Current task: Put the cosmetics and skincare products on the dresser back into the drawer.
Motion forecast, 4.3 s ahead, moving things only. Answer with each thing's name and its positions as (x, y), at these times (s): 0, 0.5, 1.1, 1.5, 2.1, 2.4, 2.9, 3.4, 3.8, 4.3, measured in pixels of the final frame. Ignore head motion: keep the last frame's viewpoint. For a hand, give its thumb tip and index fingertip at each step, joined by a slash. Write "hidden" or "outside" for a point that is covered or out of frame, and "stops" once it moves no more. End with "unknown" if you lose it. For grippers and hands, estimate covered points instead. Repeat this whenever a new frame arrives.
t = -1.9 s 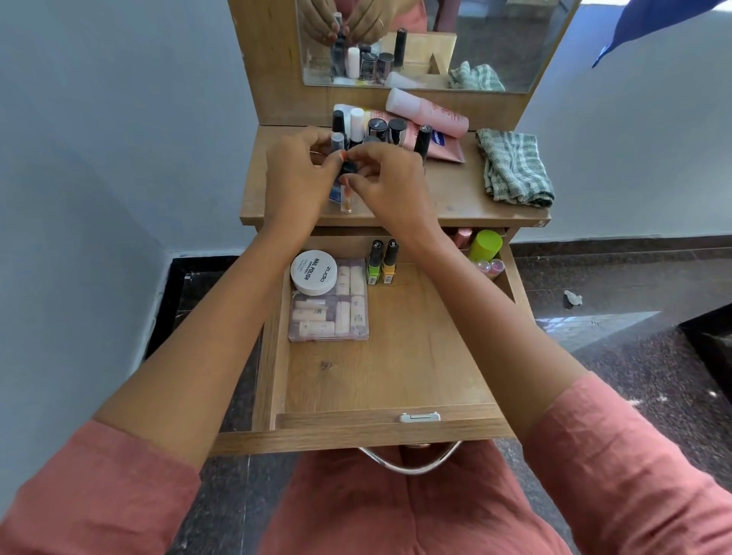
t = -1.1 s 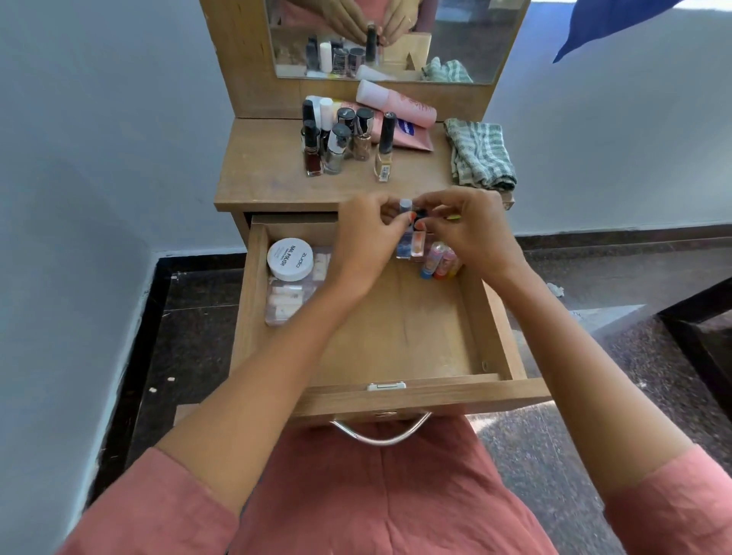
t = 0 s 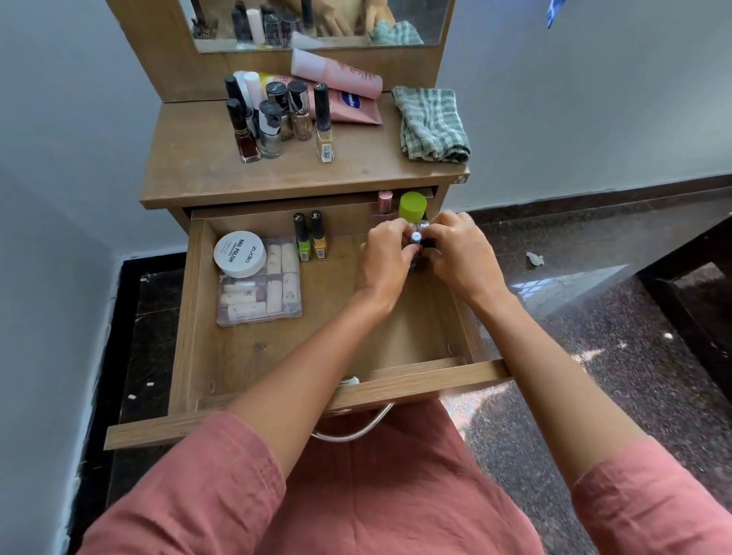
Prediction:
blue nail polish with silver cap: (415, 247) (415, 246) (380, 248) stops
dark red nail polish with black cap: (244, 134) (244, 134) (244, 134) (244, 134) (244, 131) (256, 144) (298, 217) (296, 227) (290, 225) (313, 215)
silver nail polish with dark cap: (270, 130) (270, 130) (270, 130) (270, 130) (263, 134) (278, 149) (318, 235) (310, 260) (306, 262) (303, 263)
left hand: (417, 242)/(414, 232) (415, 243)/(413, 230) (357, 179)/(363, 171) (224, 130)/(213, 90) (242, 116)/(234, 100) (251, 122)/(243, 105) (294, 204)/(289, 186) (292, 222)/(289, 206) (284, 216)/(280, 199) (304, 210)/(303, 193)
right hand: (432, 246)/(422, 230) (433, 244)/(426, 233) (396, 204)/(391, 193) (285, 140)/(276, 108) (269, 136)/(263, 113) (280, 149)/(277, 122) (319, 234)/(316, 207) (310, 262)/(311, 241) (303, 266)/(306, 237) (309, 226)/(311, 206)

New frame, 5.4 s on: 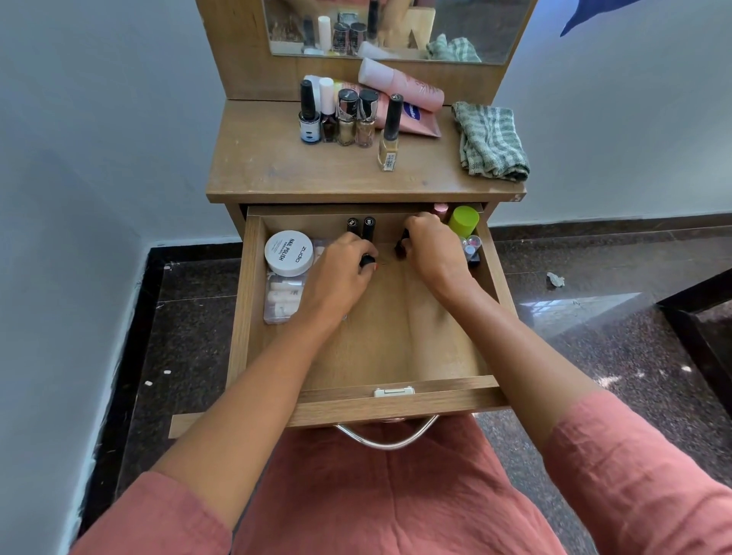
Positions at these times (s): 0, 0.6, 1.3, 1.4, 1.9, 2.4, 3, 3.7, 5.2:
rose-gold glitter nail polish: (366, 119) (366, 119) (366, 118) (367, 119) (382, 124) (381, 211) (371, 230) (381, 239) (374, 264)
beige nail polish with tall black cap: (390, 136) (390, 136) (389, 139) (390, 139) (403, 146) (405, 218) (387, 244) hidden (384, 234)
left hand: (371, 258)/(375, 249) (372, 238)/(377, 230) (369, 102)/(383, 81) (368, 102)/(385, 86) (382, 107)/(397, 87) (383, 201)/(391, 172) (375, 222)/(378, 197) (384, 229)/(388, 207) (348, 267)/(361, 238)
right hand: (414, 234)/(412, 232) (411, 225)/(412, 223) (383, 112)/(391, 77) (386, 112)/(384, 87) (404, 123)/(399, 96) (407, 199)/(403, 178) (392, 236)/(388, 225) (385, 251)/(383, 218) (371, 272)/(378, 250)

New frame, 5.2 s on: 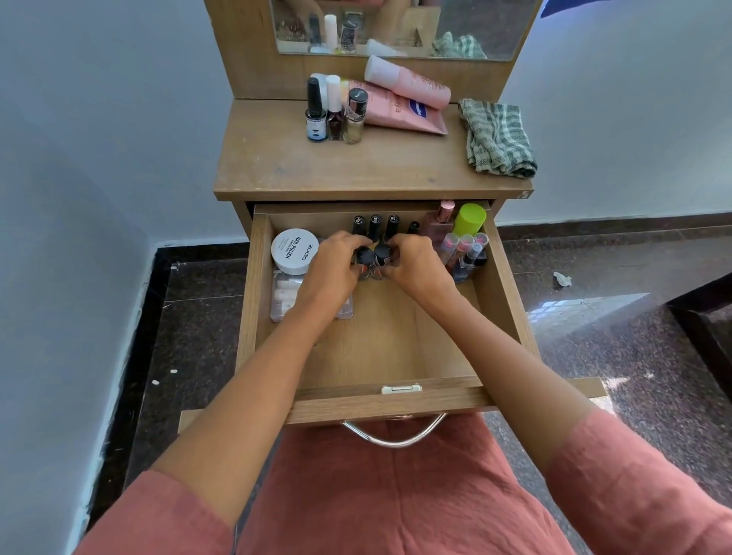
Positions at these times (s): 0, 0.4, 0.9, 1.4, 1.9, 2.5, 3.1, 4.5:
gold nail polish with dark cap: (356, 117) (356, 117) (356, 117) (356, 116) (372, 125) (420, 218) (402, 260) (399, 259)
black nail polish bottle with pale blue label: (316, 112) (316, 112) (316, 112) (316, 112) (315, 109) (313, 114) (313, 138) (423, 218)
left hand: (355, 264)/(368, 236) (360, 259)/(365, 225) (331, 154)/(344, 139) (338, 89)/(336, 61) (314, 91)/(312, 66) (306, 83)/(304, 72) (305, 107)/(303, 95) (425, 197)/(430, 179)
right hand: (378, 269)/(385, 248) (403, 249)/(399, 231) (382, 152)/(380, 145) (352, 106)/(356, 81) (372, 117)/(374, 95) (420, 212)/(418, 185) (409, 256)/(402, 235) (427, 209)/(425, 193)

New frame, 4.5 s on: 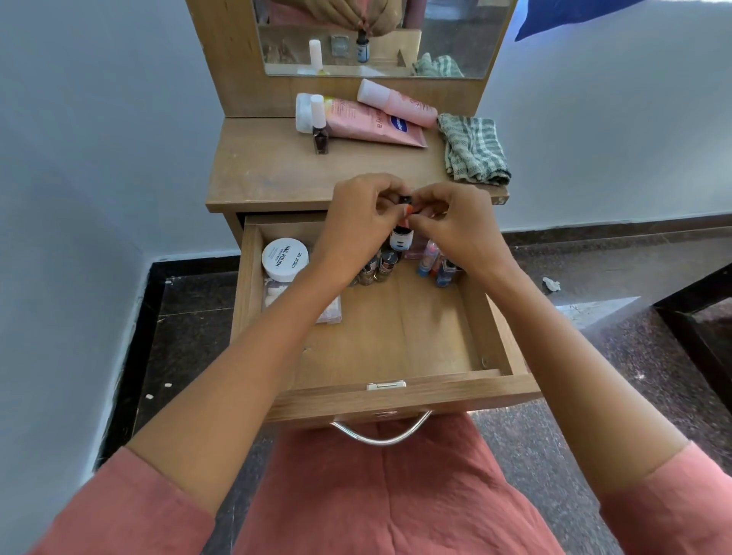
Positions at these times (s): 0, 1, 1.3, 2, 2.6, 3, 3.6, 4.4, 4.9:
black nail polish bottle with pale blue label: (403, 225) (400, 265) stops
dark nail polish with white cap: (319, 125) (319, 125) (319, 125) (319, 125) (316, 128) (336, 132) (431, 218) (429, 270) (434, 272)
left hand: (403, 206)/(408, 189) (374, 251)/(380, 240) (374, 255)/(380, 241) (374, 260)/(381, 244) (376, 258)/(381, 242) (376, 259)/(380, 242) (357, 255)/(360, 242) stops
right hand: (407, 217)/(404, 202) (407, 260)/(403, 249) (409, 260)/(405, 239) (384, 180)/(381, 172) (310, 107)/(310, 88) (340, 114)/(337, 97) (433, 207)/(432, 190) (437, 256)/(428, 245) (443, 260)/(430, 253)

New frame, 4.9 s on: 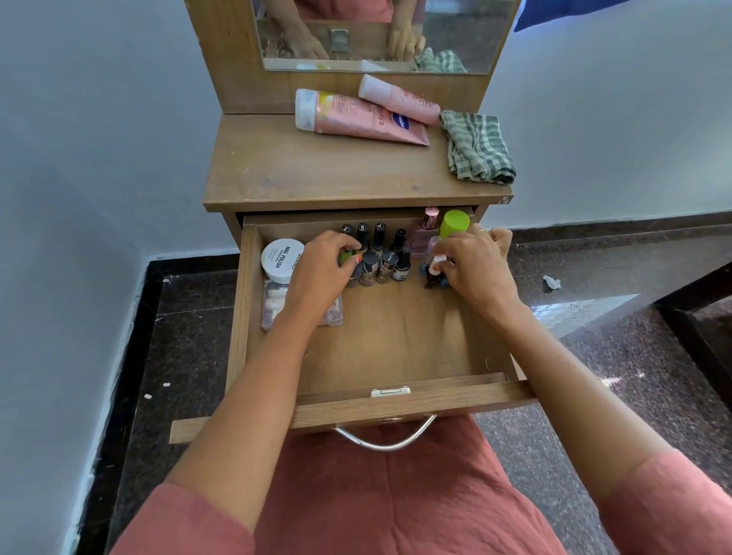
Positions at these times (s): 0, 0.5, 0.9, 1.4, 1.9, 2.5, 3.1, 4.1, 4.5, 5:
pink Vaseline lotion tube: (361, 119) (361, 119) (361, 119) (361, 119) (361, 119) (359, 112) (344, 118) (401, 332) (414, 349) (421, 364)
small pink bottle with pale cap: (399, 101) (399, 101) (399, 101) (399, 101) (396, 91) (389, 93) (378, 101) (419, 302) (418, 310) (415, 318)
left hand: (356, 252)/(360, 240) (357, 254)/(359, 242) (357, 253)/(359, 241) (360, 228)/(366, 217) (309, 102)/(285, 84) (310, 84)/(307, 100) (285, 89)/(278, 99) (349, 304)/(343, 305) (365, 335)/(360, 318) (369, 341)/(363, 322)
right hand: (445, 259)/(433, 251) (446, 256)/(435, 248) (432, 254)/(426, 251) (424, 216)/(414, 211) (419, 101)/(418, 79) (408, 123)/(411, 98) (392, 141)/(391, 109) (435, 324)/(421, 298) (431, 326)/(420, 294) (428, 323)/(411, 294)

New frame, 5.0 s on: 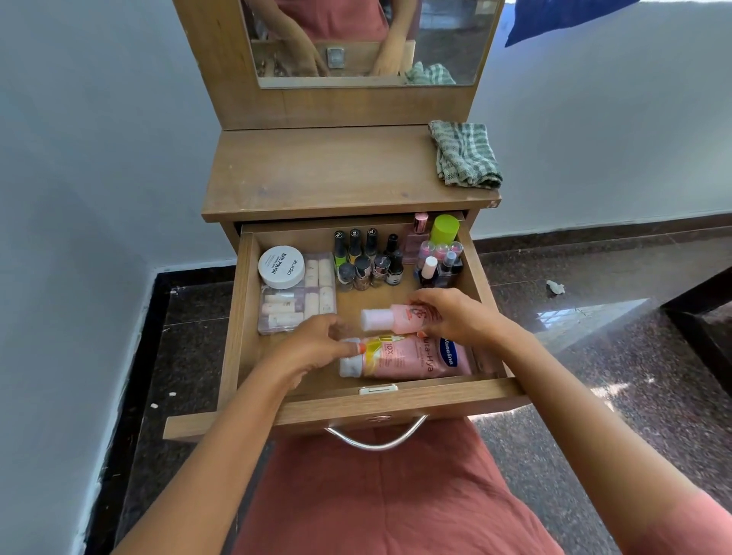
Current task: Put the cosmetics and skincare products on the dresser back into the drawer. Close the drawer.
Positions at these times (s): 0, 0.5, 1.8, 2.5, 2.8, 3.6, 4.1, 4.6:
small pink bottle with pale cap: (403, 318) (410, 313) (419, 317) (430, 376) (430, 376) (430, 376) (430, 376) hidden
wooden drawer with metal handle: (363, 323) (363, 323) (363, 323) (363, 323) (366, 321) (363, 285) (361, 240) (359, 224)
left hand: (362, 344)/(358, 326) (383, 309)/(379, 299) (394, 310)/(393, 291) (368, 446)/(379, 437) (366, 456)/(371, 439) (353, 417)/(362, 410) (352, 327)/(356, 328) (345, 278)/(350, 276)
right hand: (421, 326)/(405, 297) (430, 319)/(415, 293) (423, 331)/(411, 320) (388, 429)/(379, 431) (396, 457)/(381, 440) (389, 419)/(375, 412) (383, 341)/(376, 338) (372, 275)/(369, 277)

